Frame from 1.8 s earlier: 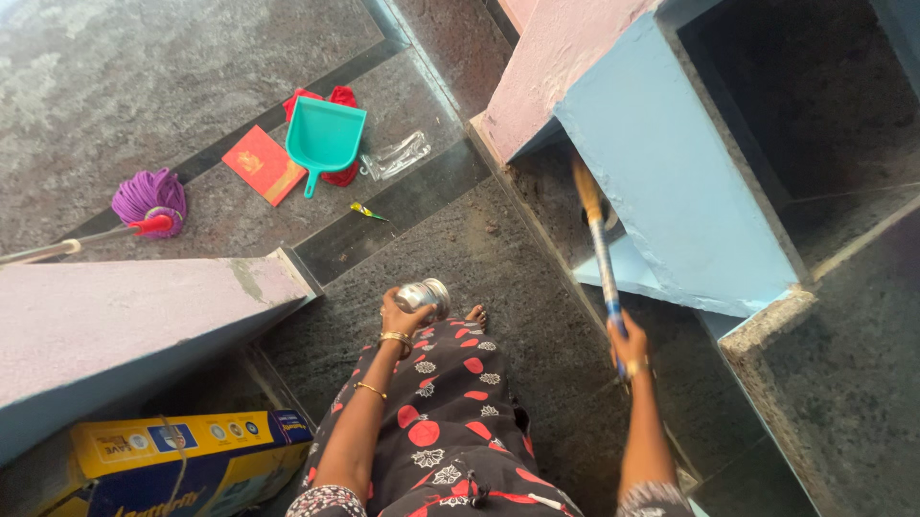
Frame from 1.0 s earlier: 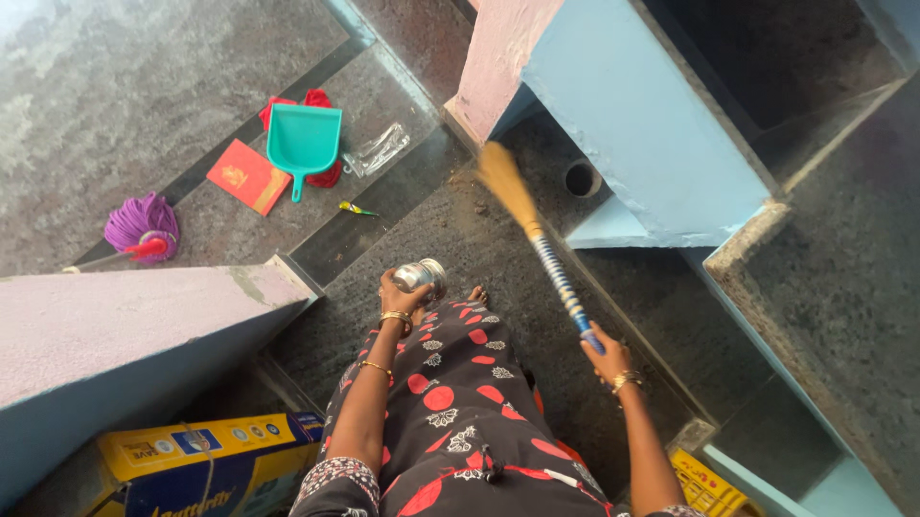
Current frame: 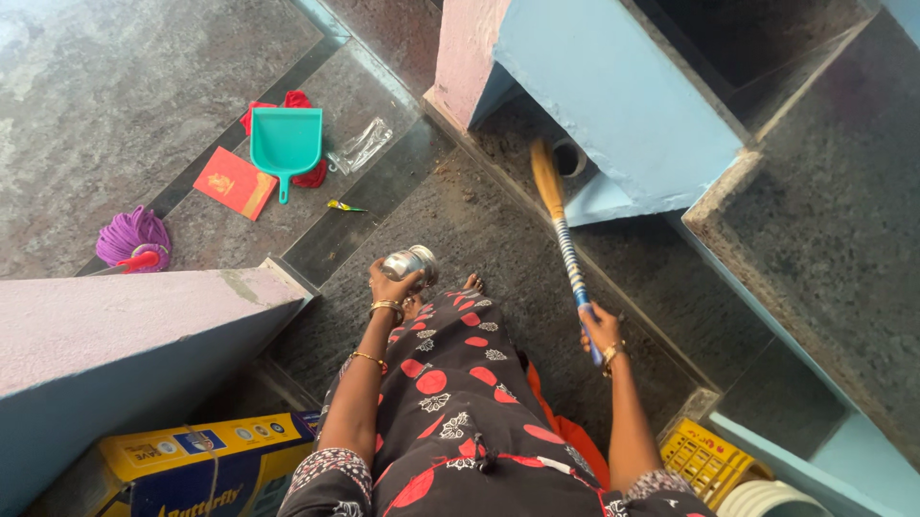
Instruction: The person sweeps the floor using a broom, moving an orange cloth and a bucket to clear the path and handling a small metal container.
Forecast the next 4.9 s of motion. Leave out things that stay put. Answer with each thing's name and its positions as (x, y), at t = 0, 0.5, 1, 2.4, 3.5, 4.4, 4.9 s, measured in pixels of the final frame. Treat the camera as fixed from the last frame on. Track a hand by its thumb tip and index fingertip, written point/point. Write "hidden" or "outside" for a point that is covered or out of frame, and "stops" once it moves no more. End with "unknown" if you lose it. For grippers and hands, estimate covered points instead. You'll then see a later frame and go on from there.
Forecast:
grass broom with striped blue handle: (566, 244) (524, 247) (519, 254) (523, 305) (539, 302) (503, 278) (412, 262)
small steel container: (410, 266) (408, 264) (405, 267) (394, 274) (391, 278) (391, 283) (373, 291)
left hand: (421, 273)/(379, 258) (420, 272)/(377, 254) (417, 275)/(374, 257) (409, 291)/(367, 266) (407, 291)/(362, 271) (409, 298)/(363, 277) (391, 302)/(345, 289)
right hand: (574, 306)/(580, 296) (538, 304)/(544, 290) (522, 301)/(527, 291) (541, 360)/(539, 353) (535, 325)/(534, 336) (520, 328)/(520, 329) (441, 312)/(449, 315)

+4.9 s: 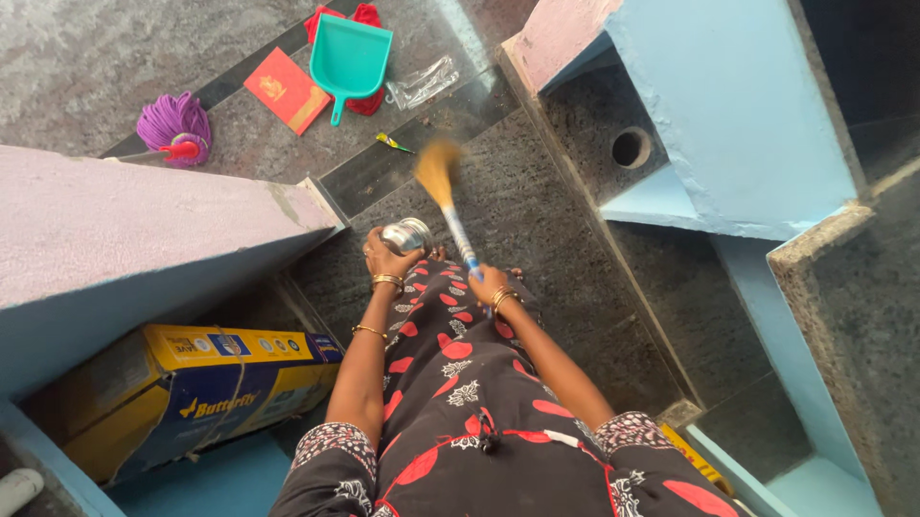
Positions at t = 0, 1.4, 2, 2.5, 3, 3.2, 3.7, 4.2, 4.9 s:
grass broom with striped blue handle: (453, 218) (514, 243) (508, 189) (531, 161) (516, 245) (534, 186) (506, 247) (494, 181) (426, 254)
small steel container: (407, 237) (402, 235) (396, 240) (422, 260) (493, 287) (515, 292) (527, 297) (530, 303) (532, 308)
left hand: (422, 253)/(380, 228) (418, 246)/(373, 228) (416, 249)/(367, 238) (439, 256)/(393, 276) (514, 284)/(471, 305) (538, 288)/(492, 309) (548, 292)/(503, 314) (549, 296)/(506, 320) (553, 298)/(516, 328)
right hand: (469, 276)/(475, 280) (607, 311)/(595, 284) (598, 246)/(585, 224) (597, 194)/(590, 176) (594, 224)/(579, 215) (605, 192)/(600, 176) (593, 235)/(578, 222) (561, 197)/(558, 184) (467, 261)/(471, 250)

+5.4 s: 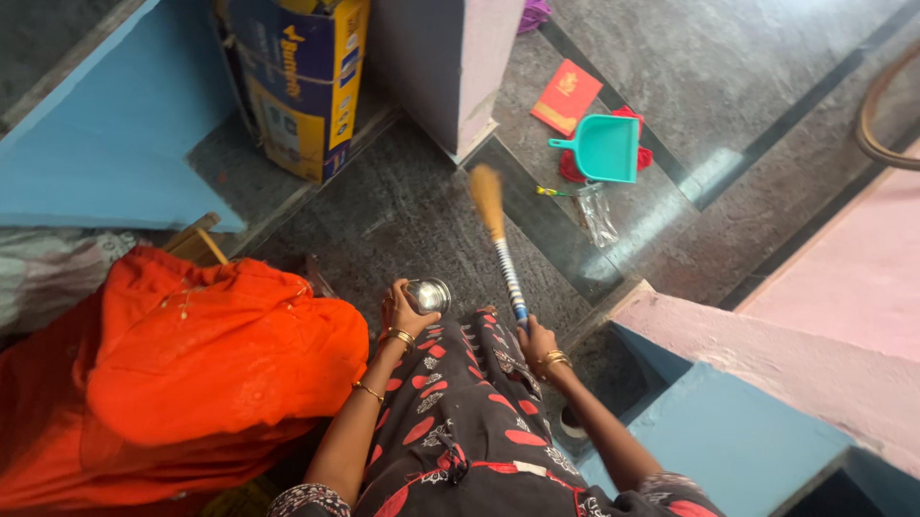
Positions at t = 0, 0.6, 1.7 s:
grass broom with striped blue handle: (503, 251) (544, 216) (522, 262)
small steel container: (427, 297) (466, 355) (474, 246)
left hand: (437, 315)/(405, 280) (448, 358)/(473, 323) (468, 262)/(468, 260)
right hand: (515, 323)/(525, 317) (545, 282)/(557, 271) (536, 353)/(552, 328)

